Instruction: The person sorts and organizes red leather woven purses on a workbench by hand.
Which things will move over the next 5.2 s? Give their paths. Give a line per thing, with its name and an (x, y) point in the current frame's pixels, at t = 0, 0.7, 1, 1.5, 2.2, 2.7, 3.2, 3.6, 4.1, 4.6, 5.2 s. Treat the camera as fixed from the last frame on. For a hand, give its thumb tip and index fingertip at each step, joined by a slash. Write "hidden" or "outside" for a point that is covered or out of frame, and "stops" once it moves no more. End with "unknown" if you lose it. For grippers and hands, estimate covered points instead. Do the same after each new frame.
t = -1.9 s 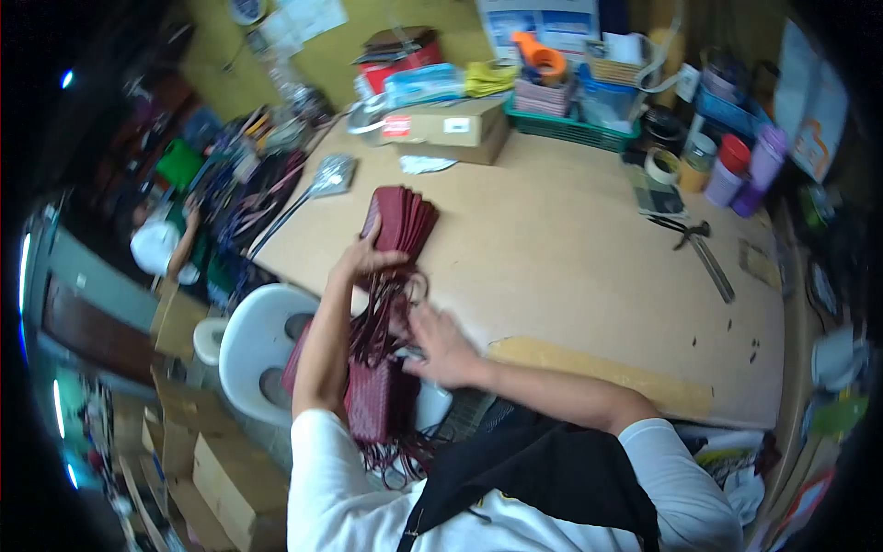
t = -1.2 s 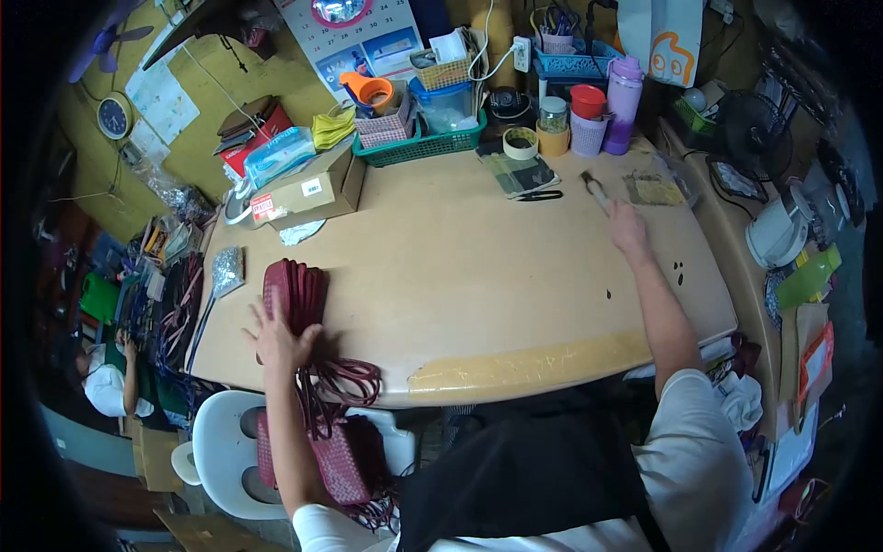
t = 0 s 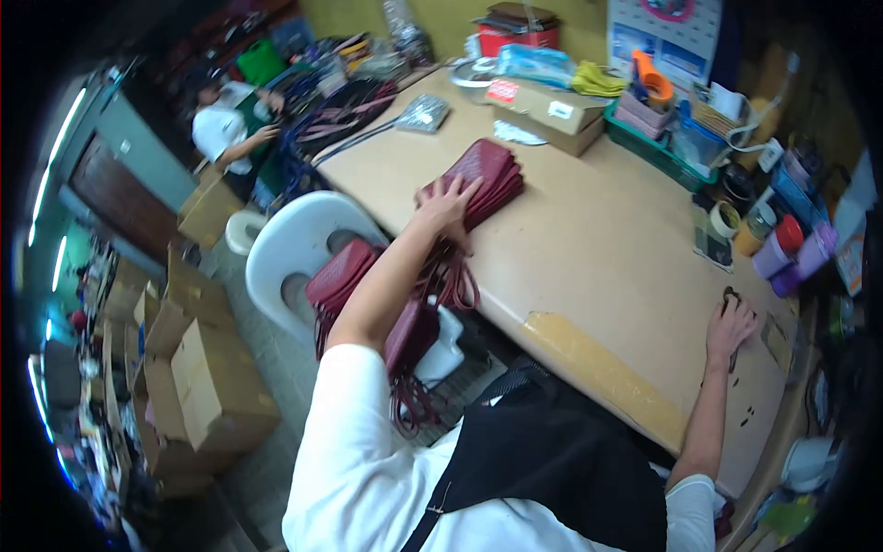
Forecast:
black thread snips: (705, 291) (720, 321) hidden hidden hidden hidden hidden hidden hidden hidden hidden
left hand: (465, 256)/(479, 181) (552, 332)/(558, 299) (554, 334)/(558, 300) (373, 392)/(374, 388) (485, 493)/(484, 519) (484, 488)/(494, 509) unknown
right hand: (722, 305)/(730, 298) (681, 311)/(694, 287) (677, 283)/(683, 277) (500, 239)/(499, 217) (358, 256)/(341, 239) (350, 265)/(332, 248) (363, 257)/(344, 237) (393, 244)/(375, 221) (520, 259)/(523, 226) (525, 267)/(527, 231) (524, 267)/(526, 232)

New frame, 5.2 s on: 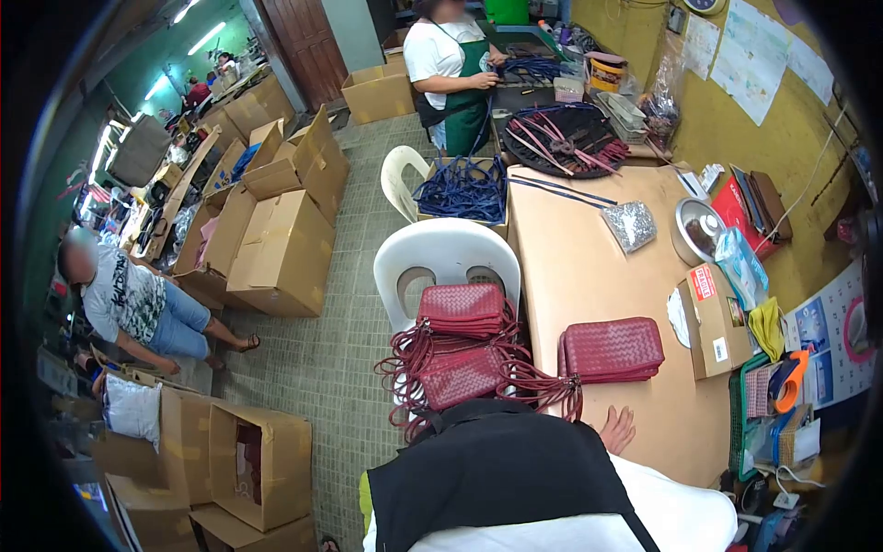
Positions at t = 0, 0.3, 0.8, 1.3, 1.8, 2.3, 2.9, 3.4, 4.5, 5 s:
left hand: (334, 475)/(316, 467) (322, 477)/(307, 471) (297, 492)/(287, 489) (267, 519)/(264, 516) (261, 461)/(259, 457) (269, 400)/(267, 406) (280, 322)/(281, 320) (468, 96)/(494, 118) (375, 358)/(375, 367) (376, 395)/(376, 401)

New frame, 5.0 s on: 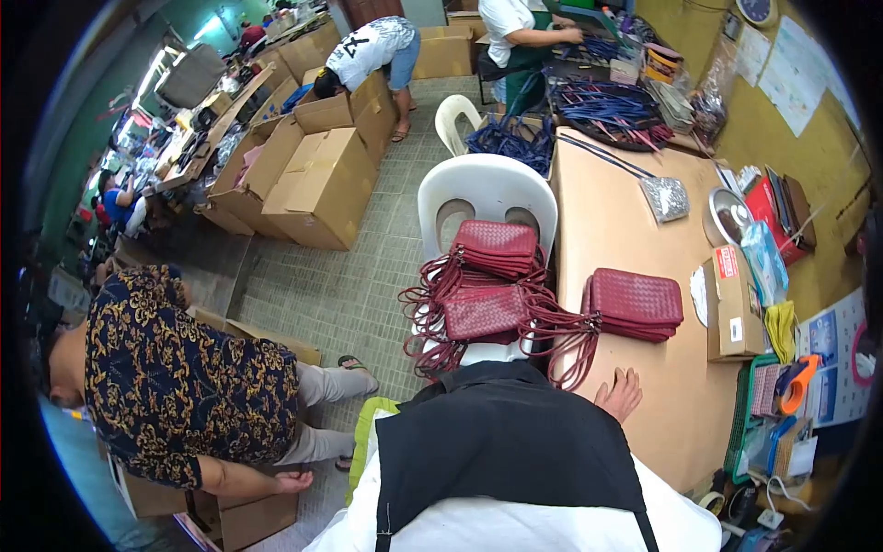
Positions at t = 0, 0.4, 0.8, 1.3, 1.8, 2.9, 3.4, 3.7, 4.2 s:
left hand: (398, 314)/(397, 322) (385, 364)/(385, 371) (369, 426)/(372, 432) (358, 448)/(363, 452) (355, 450)/(360, 452) (291, 404)/(279, 415) (293, 392)/(286, 414) (292, 392)/(294, 395) (284, 413)/(270, 431)
right hand: (603, 387)/(621, 369) (605, 406)/(607, 391) (487, 325)/(496, 321) (388, 304)/(396, 301) (367, 306)/(373, 304) (306, 362)/(305, 350) (299, 369)/(301, 352) (313, 367)/(311, 363) (286, 355)/(288, 343)

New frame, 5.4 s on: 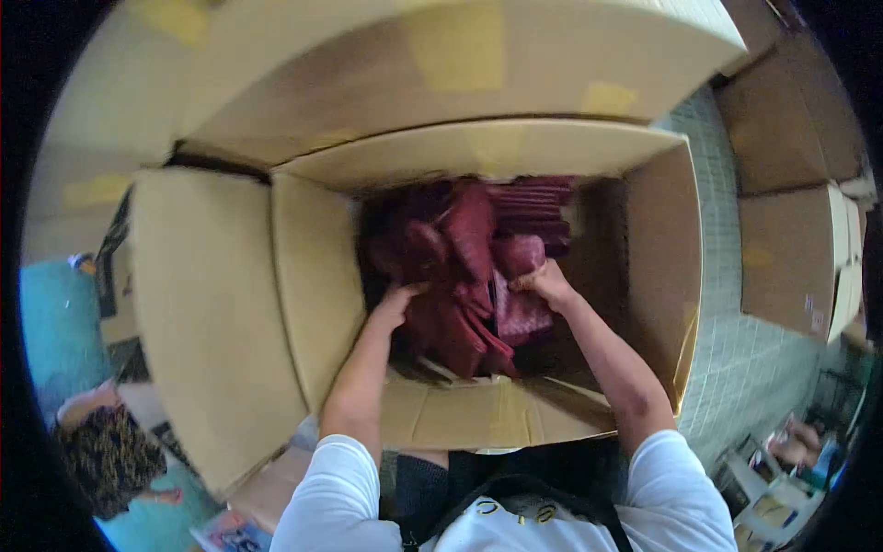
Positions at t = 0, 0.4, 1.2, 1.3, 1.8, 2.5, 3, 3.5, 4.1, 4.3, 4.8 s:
loose bunch of red woven purses: (458, 276) (194, 170) hidden hidden hidden hidden hidden hidden hidden hidden hidden
left hand: (426, 282)/(426, 271) (400, 298)/(398, 266) unknown
right hand: (512, 279)/(512, 264) (508, 309)/(516, 278) unknown

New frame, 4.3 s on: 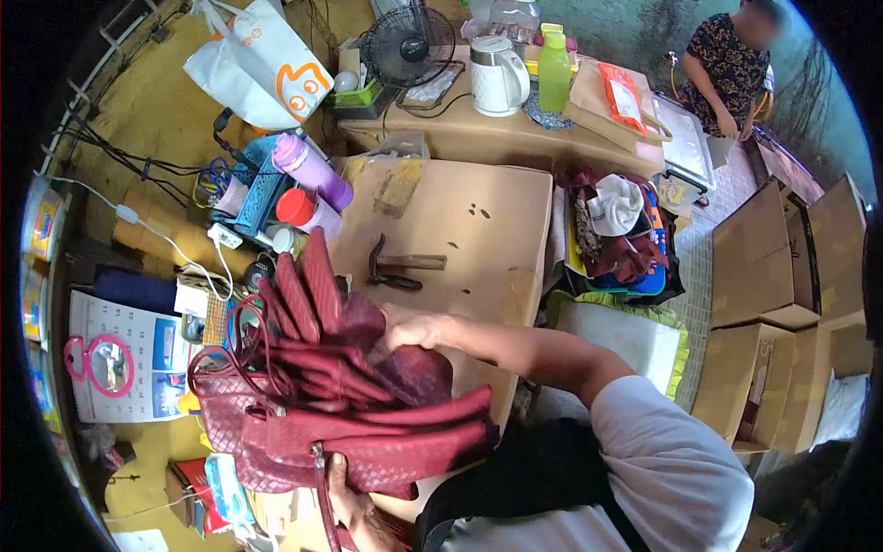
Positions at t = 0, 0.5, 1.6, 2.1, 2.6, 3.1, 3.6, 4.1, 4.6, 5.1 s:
wooden-handled hammer: (402, 261) (402, 261) (402, 261) (402, 261) (402, 261) (402, 261) (384, 251) (382, 248) (442, 237) (452, 236)
black thread snips: (399, 283) (399, 283) (399, 283) (399, 283) (399, 283) (399, 283) (415, 272) (435, 259) (454, 247) (471, 257)
loose bunch of red woven purses: (335, 379) (369, 362) (381, 393) (367, 385) (348, 371) (349, 366) (351, 375) (354, 374) (347, 367) (336, 362)
red woven wristlet purse: hidden hidden hidden hidden hidden hidden hidden hidden (454, 425) (447, 395)
left hand: (341, 450)/(331, 433) (372, 404)/(355, 405) (345, 444)/(343, 436) (338, 428)/(313, 439) (358, 380)/(319, 382) (377, 372)/(339, 382) (366, 394)/(327, 403) (426, 349)/(360, 374) (414, 359)/(365, 367) (443, 413)/(411, 438)
right hand: (377, 354)/(386, 346) (390, 330)/(388, 320) (495, 280)/(477, 248) (488, 280)/(473, 252) (484, 279)/(474, 254) (485, 278)/(470, 263) (410, 294)/(387, 272) (399, 263)/(386, 259) (455, 257)/(439, 244) (442, 391)/(415, 397)

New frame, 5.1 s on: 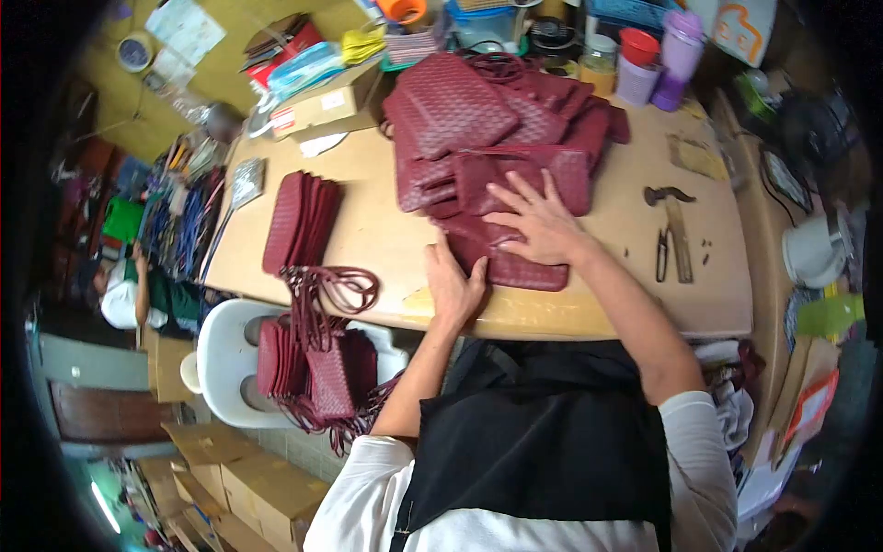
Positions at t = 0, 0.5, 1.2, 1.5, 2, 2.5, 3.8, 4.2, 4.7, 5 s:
wooden-handled hammer: (676, 225) (676, 225) (676, 225) (676, 225) (676, 225) (676, 225) (677, 218) (680, 259) (673, 257) (677, 263)
red woven wristlet purse: (499, 258) (477, 365) (368, 357) (459, 348) (480, 344) (484, 346) (563, 267) (560, 280) (574, 290) hidden
red woven wristlet purse: hidden hidden (599, 243) (599, 243) (592, 113) (556, 131) (531, 119) stops
left hand: (476, 258)/(437, 225) (372, 323)/(365, 304) (323, 278)/(346, 262) (472, 289)/(479, 284) (492, 295)/(480, 304) (497, 293)/(487, 306) (607, 330)/(622, 275) (595, 358)/(611, 306) (630, 343)/(642, 296) unknown
right hand: (506, 249)/(490, 219) (524, 253)/(521, 222) (541, 239)/(586, 187) (561, 248)/(582, 205) (528, 206)/(540, 181) (520, 179)/(528, 178) (677, 237)/(691, 228) (671, 290)/(678, 269) (669, 285)/(684, 262) (675, 285)/(688, 263)

